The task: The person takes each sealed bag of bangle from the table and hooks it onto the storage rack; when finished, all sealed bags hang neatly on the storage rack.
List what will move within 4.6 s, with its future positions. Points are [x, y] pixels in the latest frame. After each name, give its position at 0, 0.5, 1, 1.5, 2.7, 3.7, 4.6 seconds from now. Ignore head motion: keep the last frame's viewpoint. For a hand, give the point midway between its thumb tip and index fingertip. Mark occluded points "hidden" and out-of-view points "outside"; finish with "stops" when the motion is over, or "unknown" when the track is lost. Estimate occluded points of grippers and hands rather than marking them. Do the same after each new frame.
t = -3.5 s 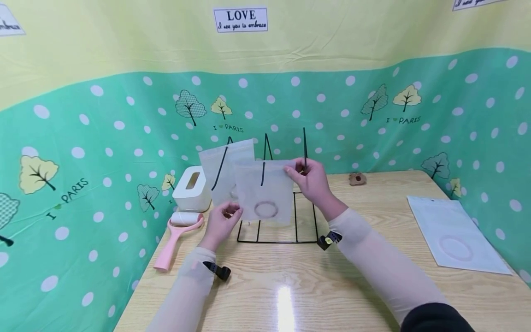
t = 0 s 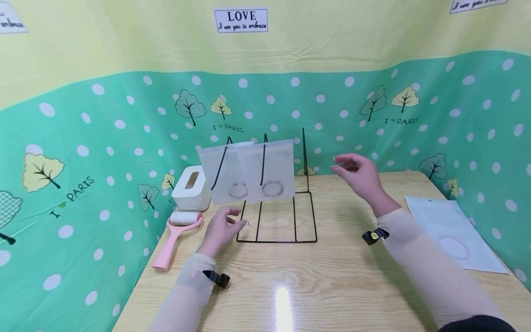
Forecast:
translucent sealed bag with pink bangle: [455, 231] [455, 231] [455, 231] [455, 231] [440, 230] [433, 235] [432, 235]
left hand: [239, 217] [237, 229] [238, 232] stops
right hand: [333, 163] [374, 166] [402, 170] [421, 178] [434, 196] [422, 200] [425, 203]

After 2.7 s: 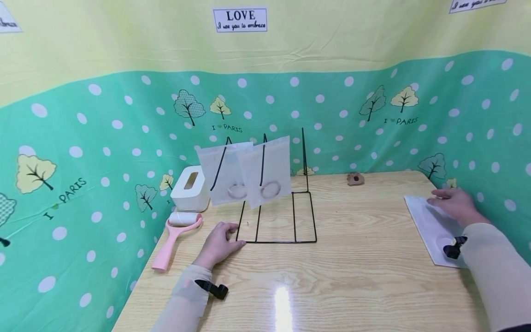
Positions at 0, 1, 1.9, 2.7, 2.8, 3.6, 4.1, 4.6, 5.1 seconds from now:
translucent sealed bag with pink bangle: [441, 231] [434, 236] [433, 235] [435, 238] [435, 239] [433, 237] [429, 235] [425, 233] [429, 234]
right hand: [433, 196] [421, 200] [424, 203] [428, 207] [427, 206] [425, 206] [430, 202] [440, 197] [449, 196]

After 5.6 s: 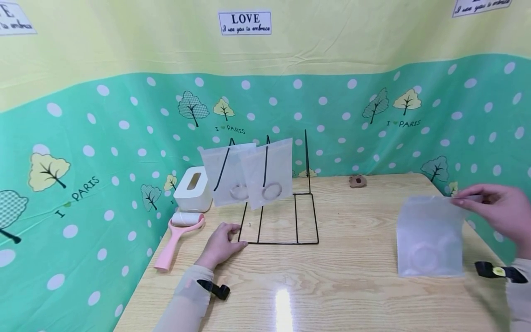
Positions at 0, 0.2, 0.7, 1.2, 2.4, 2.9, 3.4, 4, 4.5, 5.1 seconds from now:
translucent sealed bag with pink bangle: [431, 236] [431, 233] [416, 220] [402, 217] [370, 212] [358, 212] [344, 213] [328, 210] [316, 210] [308, 205]
left hand: [240, 236] [240, 236] [240, 236] [240, 236] [240, 235] [242, 232] [256, 231] [277, 234] [285, 230] [278, 226]
right hand: [460, 201] [460, 200] [447, 194] [431, 192] [396, 184] [381, 183] [363, 185] [345, 183] [332, 181] [322, 178]

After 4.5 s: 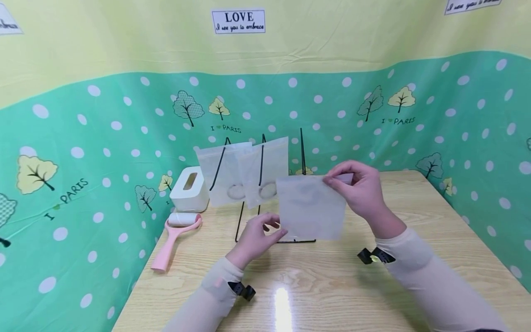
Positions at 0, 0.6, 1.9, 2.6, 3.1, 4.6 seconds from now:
translucent sealed bag with pink bangle: [312, 207] [305, 203] [299, 187] [299, 177] [299, 172] [300, 170]
left hand: [282, 228] [275, 225] [270, 208] [271, 196] [273, 190] [272, 187]
right hand: [327, 179] [318, 176] [312, 159] [311, 148] [311, 143] [314, 142]

